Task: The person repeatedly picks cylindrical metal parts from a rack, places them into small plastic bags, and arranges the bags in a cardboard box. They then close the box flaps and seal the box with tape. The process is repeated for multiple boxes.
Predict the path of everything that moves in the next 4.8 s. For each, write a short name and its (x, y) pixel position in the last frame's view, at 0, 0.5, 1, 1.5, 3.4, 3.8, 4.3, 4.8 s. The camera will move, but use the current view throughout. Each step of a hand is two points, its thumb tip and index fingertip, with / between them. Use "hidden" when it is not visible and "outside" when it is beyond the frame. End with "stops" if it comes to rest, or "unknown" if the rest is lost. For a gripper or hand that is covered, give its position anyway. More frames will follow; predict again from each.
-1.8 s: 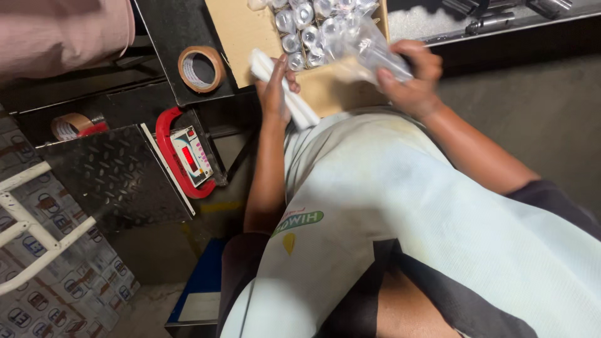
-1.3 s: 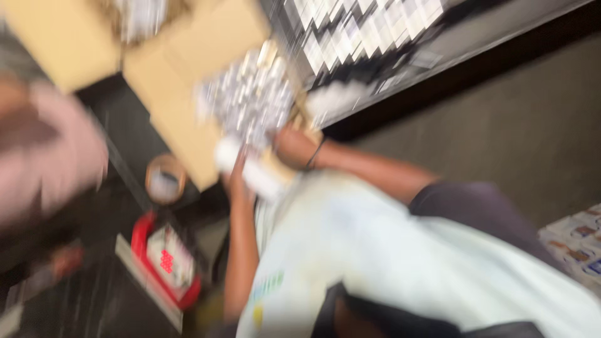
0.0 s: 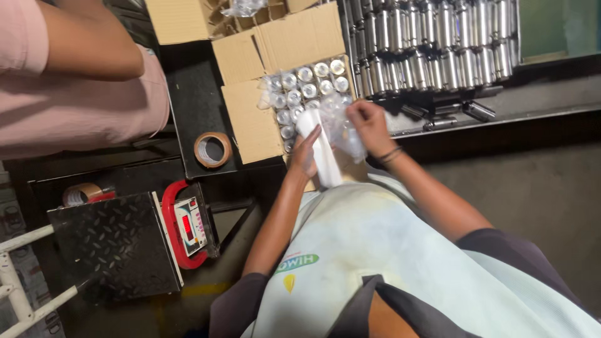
bundle of plastic bags: (319, 148) (310, 133) (323, 126) (302, 150) (289, 128) (309, 112) (305, 160) (293, 171)
shiny metal cylinder: hidden hidden (428, 80) (344, 145) hidden hidden hidden hidden
shiny metal cylinder: hidden hidden hidden hidden hidden (352, 116) (347, 128) hidden
small clear plastic bag: (344, 127) (332, 129) (347, 124) (335, 148) hidden hidden hidden hidden
small clear plastic bag: hidden hidden hidden hidden (315, 119) (328, 103) (342, 132) hidden
left hand: (320, 128)/(321, 122) (322, 133)/(314, 128) (341, 119)/(325, 115) (311, 128)/(314, 128) (306, 126)/(300, 128) (323, 118)/(320, 115) (303, 131)/(305, 138) (295, 145)/(294, 145)
right hand: (348, 110)/(348, 115) (402, 110)/(415, 86) (431, 92)/(435, 94) (350, 139)/(337, 141) unknown

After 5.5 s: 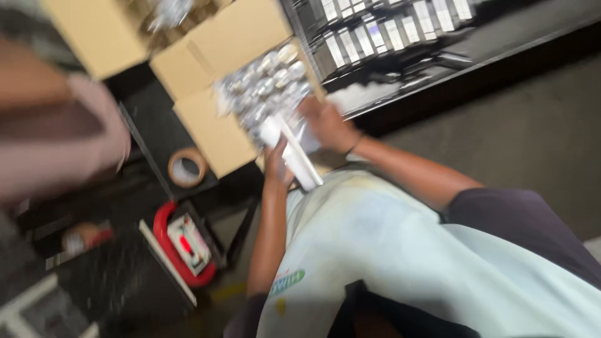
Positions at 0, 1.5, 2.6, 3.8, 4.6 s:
cardboard box with dividers: (266, 101) (266, 101) (278, 127) (275, 135) (290, 152)
brown packing tape roll: (187, 168) (187, 168) (187, 168) (187, 168) (297, 124)
bundle of plastic bags: (291, 153) (280, 168) (246, 163) hidden (254, 174)
small clear plastic bag: (304, 131) (322, 103) hidden hidden hidden
left hand: (280, 134)/(278, 123) (273, 143)/(279, 148) (263, 163)/(245, 162) (285, 136)/(269, 119) (290, 143)/(269, 122)
right hand: (304, 110)/(300, 109) (325, 110)/(323, 97) (333, 133)/(344, 119) (272, 122)/(267, 102) (326, 108)/(336, 110)

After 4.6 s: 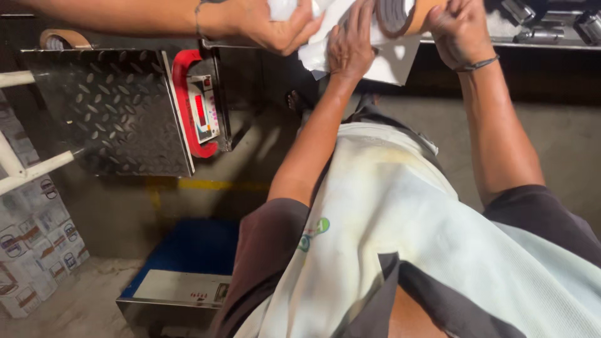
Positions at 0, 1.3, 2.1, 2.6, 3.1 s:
cardboard box with dividers: (376, 47) (380, 15) (363, 7) (373, 3) (373, 3)
brown packing tape roll: (408, 13) hidden hidden (356, 89) hidden
bundle of plastic bags: (315, 58) (369, 54) (332, 86) (314, 101) (285, 112)
left hand: (373, 40)/outside (396, 52)/(361, 15) (365, 61)/(352, 64) (328, 92)/(323, 87) (284, 80)/(285, 81)

